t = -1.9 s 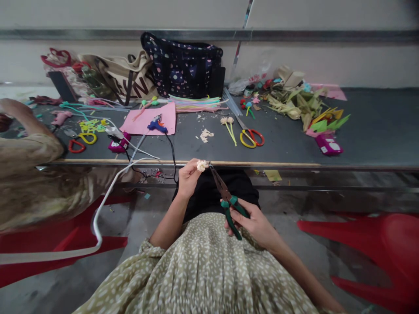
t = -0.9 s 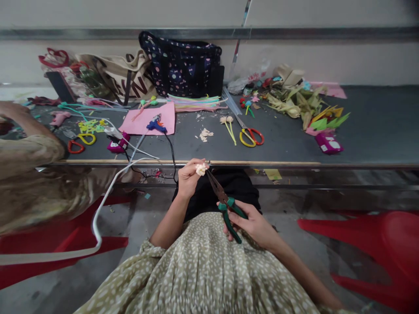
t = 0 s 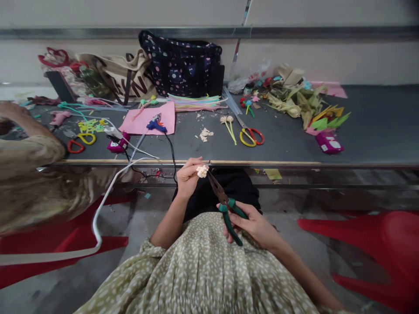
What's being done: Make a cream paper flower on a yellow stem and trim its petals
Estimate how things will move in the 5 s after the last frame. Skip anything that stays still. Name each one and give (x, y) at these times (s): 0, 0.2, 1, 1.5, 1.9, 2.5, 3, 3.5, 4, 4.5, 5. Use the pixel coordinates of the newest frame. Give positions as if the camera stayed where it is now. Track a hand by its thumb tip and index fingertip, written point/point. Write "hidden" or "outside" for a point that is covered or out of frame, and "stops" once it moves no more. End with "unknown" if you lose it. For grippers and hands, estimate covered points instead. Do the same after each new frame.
left hand: (205, 170)/(207, 170) (205, 170)/(207, 170) (204, 169)/(207, 170) (205, 170)/(207, 171) (205, 172)/(208, 172) (204, 172)/(208, 173) (201, 170)/(206, 172) (202, 170)/(208, 173) (202, 172)/(209, 174) (203, 176)/(211, 178) (203, 175)/(210, 178)

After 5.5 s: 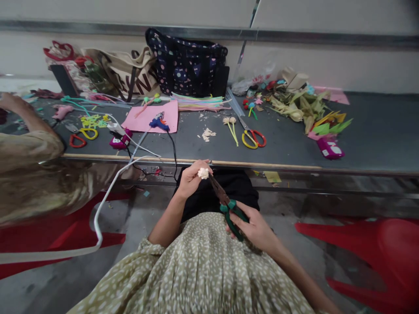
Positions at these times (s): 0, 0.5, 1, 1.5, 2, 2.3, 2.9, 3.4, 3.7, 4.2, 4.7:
green-handled pliers: (227, 201) (226, 202) (226, 202) (227, 202) (228, 199) (241, 188) (232, 162) (220, 153) (214, 154) (216, 153) (218, 154)
cream paper flower with short petals: (203, 174) (200, 169) (203, 172) (205, 173) (205, 170) (202, 163) (197, 153) (202, 138) (204, 132) (211, 122) (233, 119)
left hand: (206, 172)/(211, 176) (204, 170)/(209, 174) (206, 173)/(211, 177) (207, 173)/(210, 179) (207, 169)/(209, 173) (205, 160)/(206, 163) (204, 150)/(201, 152) (207, 136)/(204, 137) (209, 130)/(206, 129) (215, 124)/(211, 126) (223, 121)/(221, 122)
right hand: (228, 211)/(222, 208) (229, 214)/(219, 207) (229, 214)/(219, 207) (230, 214)/(220, 207) (230, 213)/(222, 206) (239, 202)/(234, 194) (234, 169)/(232, 158) (218, 158)/(219, 146) (213, 157)/(214, 146) (218, 143)/(217, 136) (234, 130)/(233, 134)

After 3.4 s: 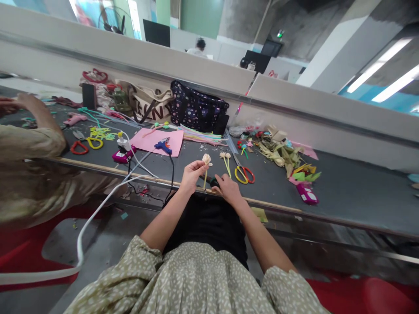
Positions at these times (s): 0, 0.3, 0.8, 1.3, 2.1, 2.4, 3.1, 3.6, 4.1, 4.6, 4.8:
green-handled pliers: (215, 182) (209, 182) (212, 181) (213, 183) (213, 183) (213, 183) (215, 184) (232, 189) (225, 198) stops
cream paper flower with short petals: (206, 167) (209, 162) (214, 156) (230, 157) (232, 161) (234, 160) (233, 165) stops
cream paper flower with long petals: (224, 160) (224, 160) (224, 160) (224, 160) (225, 159) (223, 156) (208, 170) (202, 177) (213, 189) (213, 191) (210, 186)
left hand: (209, 165)/(205, 166) (212, 161)/(209, 160) (217, 157)/(212, 157) (223, 156)/(220, 156) (225, 160)/(223, 161) (224, 156)/(222, 158) (211, 175)/(208, 171) (208, 177)/(206, 180) (224, 197)/(221, 193) (223, 201)/(220, 196) (217, 191)/(215, 194)
right hand: (213, 187)/(216, 176) (209, 185)/(211, 175) (216, 173)/(216, 167) (230, 164)/(229, 168) (232, 166)/(231, 170) (232, 168)/(231, 169) (218, 193)/(219, 181) (229, 201)/(229, 196) (216, 205)/(220, 194) (222, 216)/(223, 204) (225, 208)/(224, 205)

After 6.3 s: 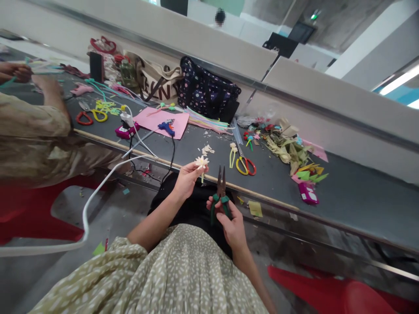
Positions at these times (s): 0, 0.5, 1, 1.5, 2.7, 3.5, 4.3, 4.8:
right hand: (217, 212)/(216, 208) (216, 210)/(216, 204) (218, 208)/(218, 199) (222, 209)/(219, 198) stops

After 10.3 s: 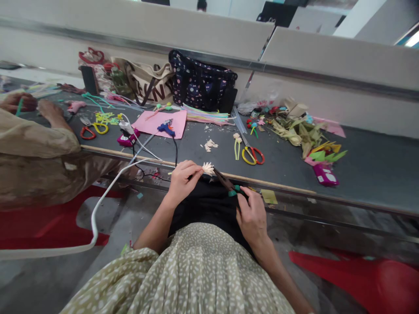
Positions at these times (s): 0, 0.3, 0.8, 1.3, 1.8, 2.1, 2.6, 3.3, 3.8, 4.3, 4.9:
green-handled pliers: (231, 188) (231, 188) (233, 191) (221, 201) (221, 201) (218, 201) stops
right hand: (240, 202)/(233, 193) (240, 202)/(233, 192) (237, 210)/(230, 198) (228, 231)/(225, 216) (228, 227)/(225, 217) (226, 228)/(222, 219) (225, 231)/(221, 220) (227, 233)/(224, 222) (225, 233)/(222, 223) (220, 228)/(221, 223) (222, 232)/(222, 222)

